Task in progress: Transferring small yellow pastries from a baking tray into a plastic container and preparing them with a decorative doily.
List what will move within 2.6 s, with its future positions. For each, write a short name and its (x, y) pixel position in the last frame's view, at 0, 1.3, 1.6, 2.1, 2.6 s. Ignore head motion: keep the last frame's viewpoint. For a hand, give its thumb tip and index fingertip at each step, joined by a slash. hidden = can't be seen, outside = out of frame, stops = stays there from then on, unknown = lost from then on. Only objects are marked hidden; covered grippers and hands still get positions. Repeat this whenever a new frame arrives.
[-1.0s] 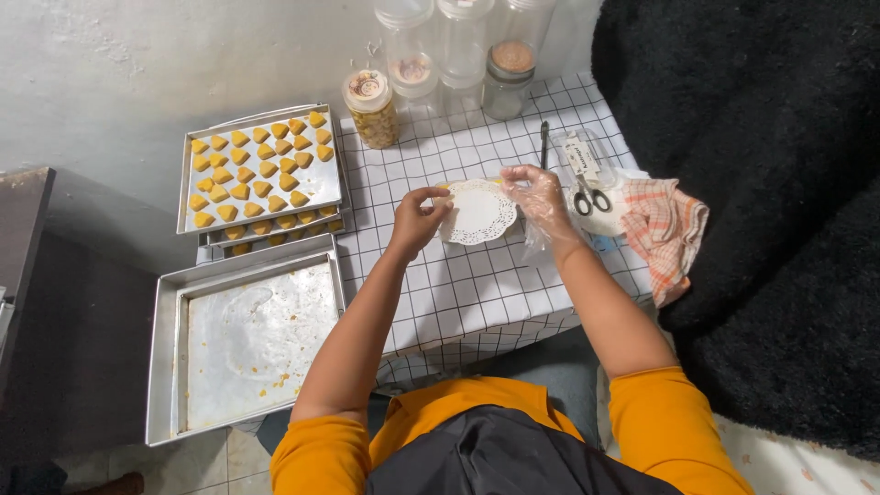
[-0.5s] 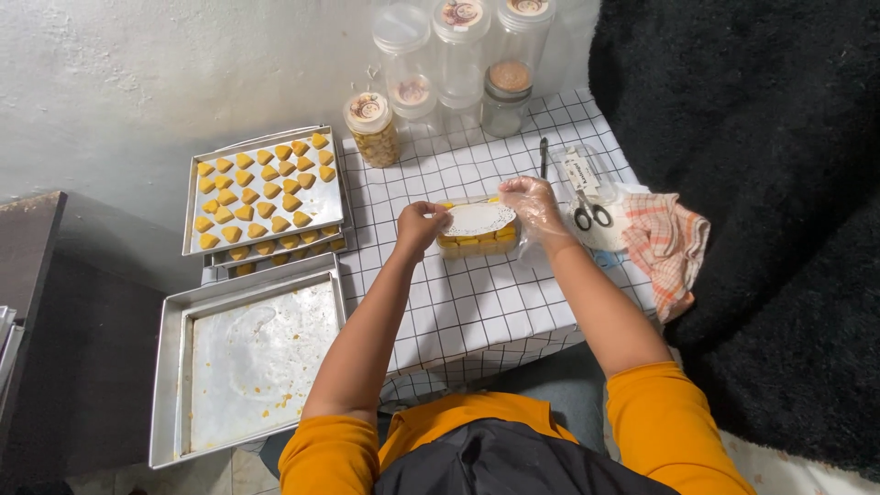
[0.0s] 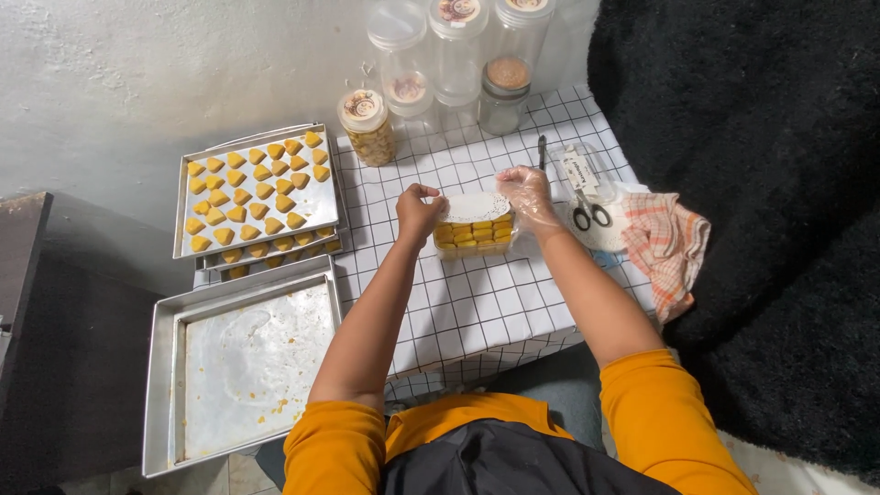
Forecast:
left hand: (442, 204)/(437, 197) (454, 240)/(456, 202) (452, 244)/(455, 206) (451, 239)/(456, 211) (454, 235)/(451, 205)
right hand: (494, 185)/(493, 176) (491, 220)/(506, 174) (493, 227)/(503, 178) stops

